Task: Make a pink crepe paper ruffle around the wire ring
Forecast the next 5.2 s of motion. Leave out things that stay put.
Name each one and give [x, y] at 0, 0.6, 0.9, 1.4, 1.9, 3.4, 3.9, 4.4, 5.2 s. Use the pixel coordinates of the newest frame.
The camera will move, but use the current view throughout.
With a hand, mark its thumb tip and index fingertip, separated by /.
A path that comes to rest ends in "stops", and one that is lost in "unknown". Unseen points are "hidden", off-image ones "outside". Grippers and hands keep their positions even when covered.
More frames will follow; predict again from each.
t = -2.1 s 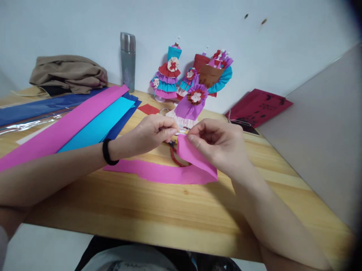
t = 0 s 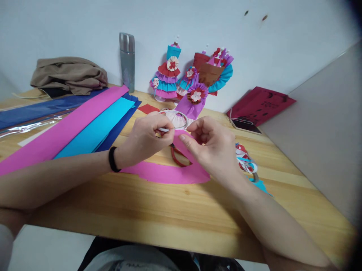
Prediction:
white wire ring: [174, 121] [175, 122] [177, 122] [178, 123] [179, 121] [171, 123] [171, 124] [166, 118] [171, 119]
left hand: [170, 130]/[167, 137] [170, 131]/[170, 137] [172, 132]/[170, 138] [174, 132]/[170, 141] [180, 128]/[182, 116] [171, 131]/[163, 141] [174, 133]/[159, 144] [162, 128]/[154, 139] [164, 126]/[153, 135]
right hand: [179, 134]/[187, 135] [179, 137]/[178, 142] [179, 135]/[184, 140] [182, 135]/[179, 132] [186, 128]/[183, 132] [178, 135]/[176, 139] [176, 137]/[173, 135] [175, 143]/[172, 115] [183, 135]/[182, 137]

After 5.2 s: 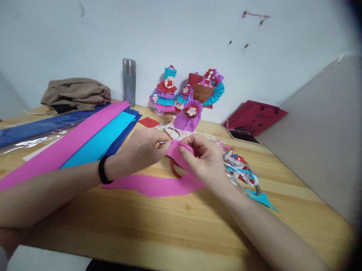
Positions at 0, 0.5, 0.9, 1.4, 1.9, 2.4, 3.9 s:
left hand: [163, 140]/[152, 150] [166, 142]/[155, 152] [167, 143]/[155, 152] [166, 143]/[156, 153] [167, 145]/[157, 155] [171, 145]/[158, 157] [172, 144]/[156, 149]

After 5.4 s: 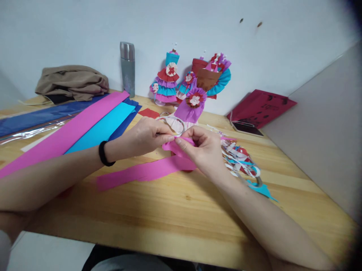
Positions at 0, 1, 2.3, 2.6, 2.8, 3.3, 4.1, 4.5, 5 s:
white wire ring: [171, 126] [173, 119] [174, 117] [177, 126] [171, 132] [172, 128] [167, 127] [170, 131] [171, 131]
left hand: [174, 137]/[166, 146] [176, 125]/[164, 130] [171, 134]/[160, 147] [171, 127]/[163, 135] [167, 135]/[155, 144] [164, 131]/[155, 142] [167, 141]/[162, 150] [165, 132]/[154, 143] [166, 132]/[152, 141]
right hand: [173, 139]/[183, 145] [182, 130]/[187, 132] [185, 128]/[189, 131] [176, 136]/[179, 137] [172, 141]/[175, 138] [169, 145]/[172, 124] unknown

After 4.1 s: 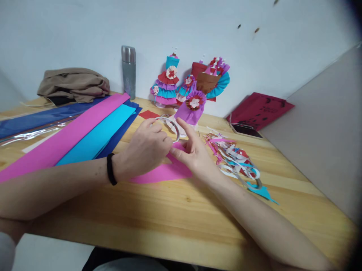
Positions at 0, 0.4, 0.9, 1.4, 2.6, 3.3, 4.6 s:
pink crepe paper strip: [174, 171] [174, 168] [174, 168] [175, 167] [176, 168] [175, 169] [194, 165]
white wire ring: [168, 129] [171, 133] [171, 132] [171, 133] [173, 135] [173, 138] [175, 136]
left hand: [168, 142]/[162, 151] [166, 134]/[155, 145] [167, 134]/[153, 143] [166, 134]/[154, 144] [170, 137]/[156, 145] [171, 141]/[153, 141] [164, 138]/[153, 144]

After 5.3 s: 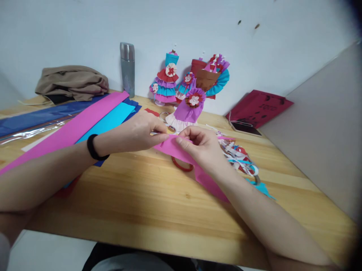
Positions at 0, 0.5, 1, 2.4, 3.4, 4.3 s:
pink crepe paper strip: [184, 154] [180, 156] [194, 170] [183, 160] [186, 164] [186, 163]
left hand: [165, 134]/[154, 143] [168, 136]/[157, 144] [169, 136]/[161, 143] [165, 135]/[155, 143] [168, 137]/[153, 142] [167, 139]/[156, 146]
right hand: [174, 139]/[179, 144] [170, 142]/[172, 148] [173, 139]/[179, 145] [170, 141]/[173, 143] [171, 140]/[178, 143] [170, 143]/[172, 144]

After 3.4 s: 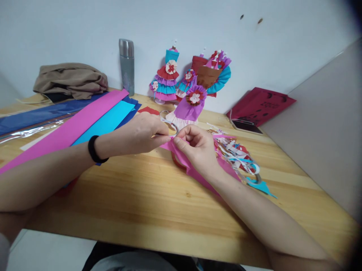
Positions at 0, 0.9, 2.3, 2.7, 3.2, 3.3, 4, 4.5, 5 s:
pink crepe paper strip: [187, 163] [187, 161] [193, 162] [191, 162] [181, 154] [179, 154] [181, 158] [182, 158] [193, 145]
white wire ring: [170, 128] [170, 135] [173, 125] [171, 127] [171, 130] [173, 134] [174, 131] [173, 132] [175, 110]
left hand: [168, 136]/[153, 141] [167, 137]/[156, 144] [165, 126]/[155, 135] [166, 129]/[158, 137] [167, 132]/[159, 139] [168, 134]/[158, 140] [167, 134]/[155, 141] [173, 136]/[168, 139] [172, 128]/[175, 146]
right hand: [171, 139]/[178, 142] [170, 141]/[172, 143] [177, 133]/[179, 131] [173, 140]/[180, 140] [173, 141]/[175, 145] [173, 143]/[173, 148] [173, 139]/[180, 143] [174, 138]/[172, 141] [185, 125]/[187, 128]

